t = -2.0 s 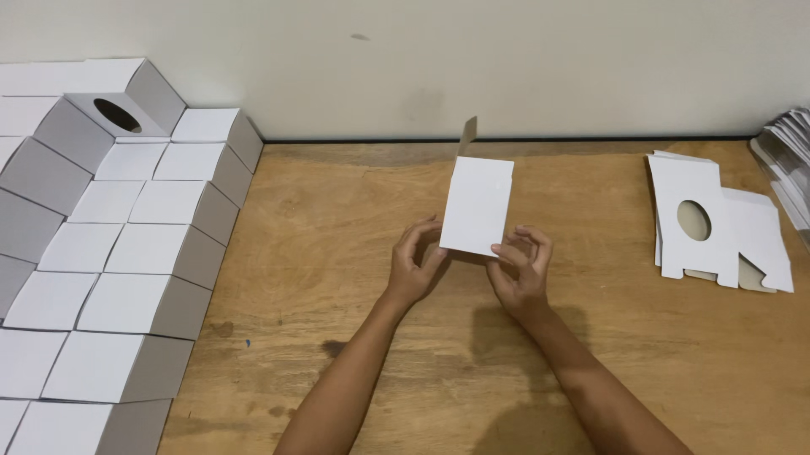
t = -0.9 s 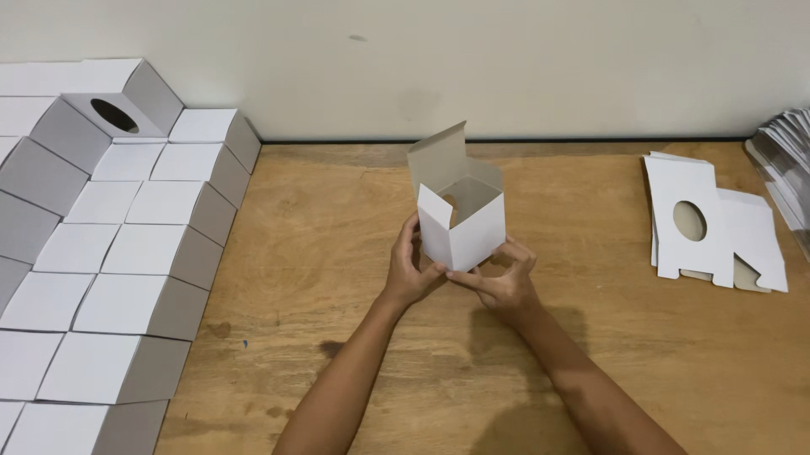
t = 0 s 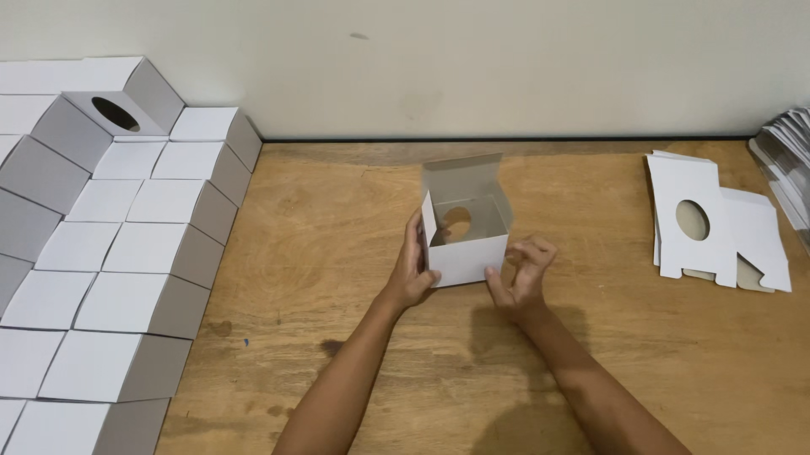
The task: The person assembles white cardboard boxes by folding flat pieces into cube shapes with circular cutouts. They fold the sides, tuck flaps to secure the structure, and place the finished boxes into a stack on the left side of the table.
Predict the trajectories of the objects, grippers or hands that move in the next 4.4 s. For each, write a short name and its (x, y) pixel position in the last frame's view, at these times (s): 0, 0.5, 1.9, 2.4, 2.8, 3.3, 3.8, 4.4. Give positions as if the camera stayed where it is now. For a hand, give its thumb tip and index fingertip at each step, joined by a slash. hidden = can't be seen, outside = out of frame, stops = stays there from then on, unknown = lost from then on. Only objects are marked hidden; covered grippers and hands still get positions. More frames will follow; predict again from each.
white cardboard box with round cutout: (464, 235) (484, 251) (476, 258) (478, 265) (479, 261) (471, 259) stops
left hand: (443, 277)/(427, 205) (450, 296)/(443, 218) (458, 304)/(448, 221) (460, 298)/(446, 230) (463, 300)/(444, 230) (475, 322)/(447, 263) (476, 326)/(460, 271) (476, 325)/(460, 270)
right hand: (486, 267)/(516, 249) (501, 273)/(543, 221) (491, 299)/(507, 218) (492, 288)/(509, 219) (492, 281)/(528, 241) (497, 269)/(492, 248) (506, 268)/(490, 235) (504, 268)/(488, 236)

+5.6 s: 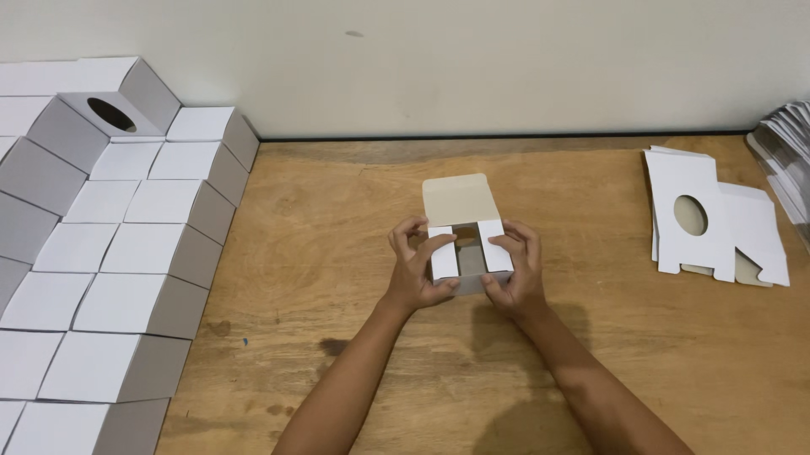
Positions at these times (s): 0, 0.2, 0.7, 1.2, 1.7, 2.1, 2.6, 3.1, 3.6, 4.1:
left hand: (465, 285)/(454, 236) (458, 283)/(453, 236) (456, 275)/(450, 235) (446, 278)/(449, 235) (446, 273)/(441, 230) (448, 272)/(448, 230) (450, 270)/(423, 216) (449, 273)/(434, 226) (447, 288)/(434, 235) (449, 278)/(433, 236)
right hand: (480, 276)/(492, 238) (481, 277)/(493, 241) (480, 276)/(492, 243) (479, 277)/(492, 231) (499, 271)/(492, 227) (500, 271)/(505, 218) (496, 268)/(523, 210) (499, 262)/(508, 220) (511, 274)/(509, 227) (505, 273)/(501, 232)

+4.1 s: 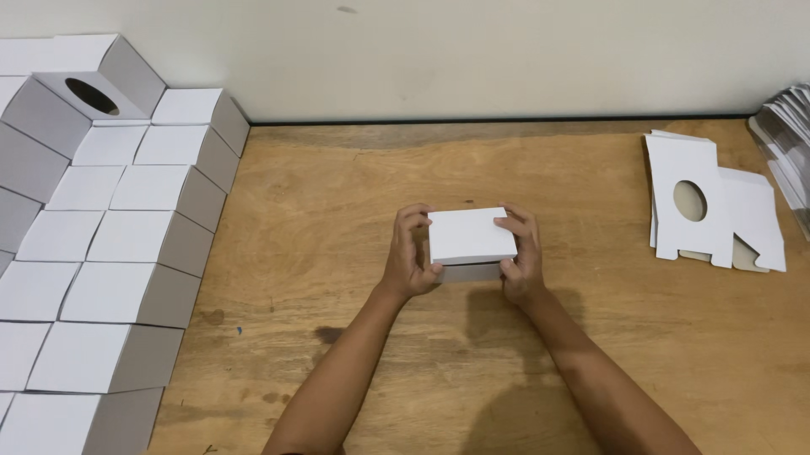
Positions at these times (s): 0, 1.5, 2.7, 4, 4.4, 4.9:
left hand: (445, 266)/(429, 224) (442, 271)/(447, 230) (438, 268)/(447, 230) (441, 267)/(446, 231) (441, 266)/(447, 231) (462, 271)/(474, 255)
right hand: (503, 262)/(499, 220) (503, 267)/(495, 231) (505, 263)/(494, 234) (501, 261)/(492, 234) (501, 261)/(493, 234) (477, 269)/(474, 246)

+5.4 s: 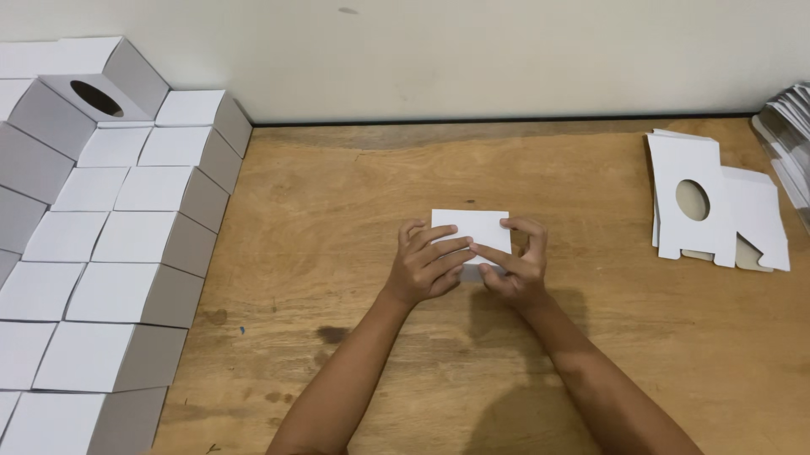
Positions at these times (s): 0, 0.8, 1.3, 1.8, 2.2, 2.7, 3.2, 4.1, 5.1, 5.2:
white cardboard box with round cutout: (471, 241) (467, 218) (468, 218) (466, 214) (466, 220) (467, 225) (469, 221) (355, 167) (167, 81) (169, 77)
left hand: (462, 266)/(475, 255) (451, 243)/(456, 231) (447, 241)/(437, 208) (446, 243)/(438, 197) (441, 235)/(433, 193) (432, 235)/(430, 194) (454, 240)/(427, 189) (328, 186)/(301, 135) (141, 93)/(108, 76) (143, 91)/(84, 68)
right hand: (480, 266)/(475, 246) (485, 262)/(522, 201) (496, 263)/(488, 225) (494, 243)/(538, 195) (484, 243)/(511, 194) (480, 249)/(508, 193) (479, 245)/(507, 188) (362, 200)/(374, 133) (173, 100)/(171, 40) (175, 93)/(176, 36)

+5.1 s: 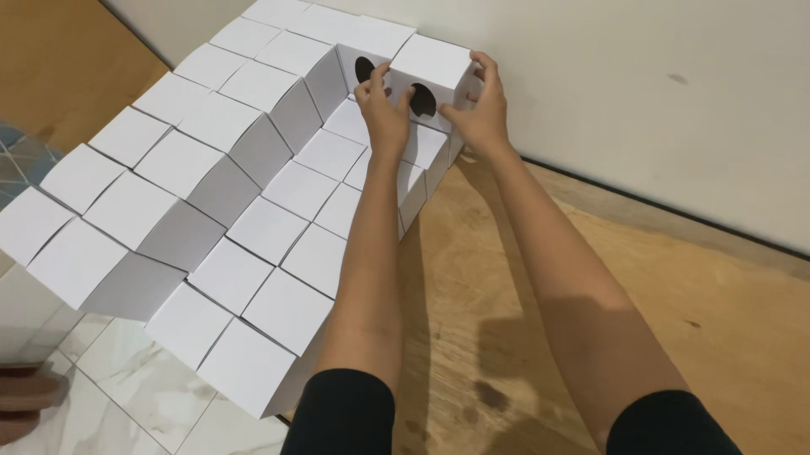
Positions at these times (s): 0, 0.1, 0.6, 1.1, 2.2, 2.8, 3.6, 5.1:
white cardboard box with round cutout: (429, 81) (431, 77) (432, 77) (444, 93) (430, 73) stops
white cardboard box blank with round cutout: outside outside outside outside outside outside outside (724, 340)
left hand: (409, 87)/(391, 65) (410, 85)/(379, 52) (405, 87)/(391, 56) (427, 93)/(399, 75) outside outside outside (684, 366)/(658, 306)
right hand: (441, 106)/(472, 54) (442, 100)/(474, 50) (442, 107)/(443, 64) (459, 167)/(487, 99) outside outside outside (740, 385)/(755, 369)

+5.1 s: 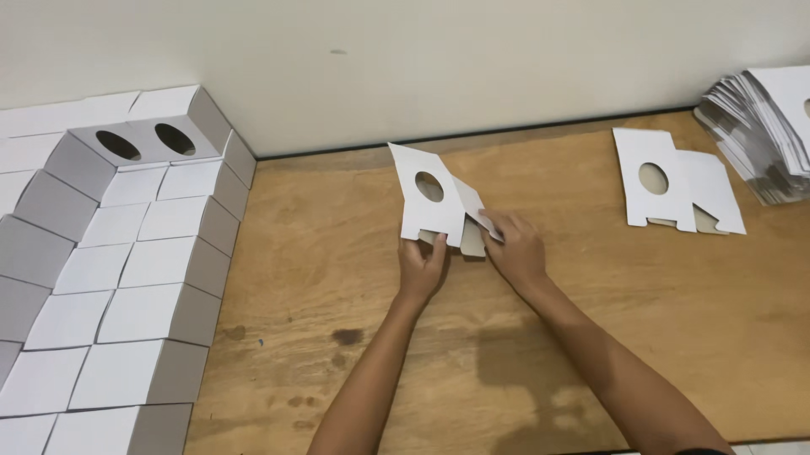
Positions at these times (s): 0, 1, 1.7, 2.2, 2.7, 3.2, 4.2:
white cardboard box blank with round cutout: (440, 202) (473, 174) (464, 182) (459, 199) (451, 191) (454, 189) (454, 199)
left hand: (443, 234)/(412, 207) (445, 231)/(451, 211) (440, 242)/(425, 205) (470, 260)/(454, 210) (475, 250)/(438, 211) (480, 254)/(436, 217) (482, 255)/(437, 211)
right hand: (482, 228)/(480, 212) (488, 234)/(507, 187) (503, 213)/(507, 197) (504, 208)/(507, 211) (504, 213)/(538, 202) (486, 236)/(485, 231) (494, 240)/(484, 209)

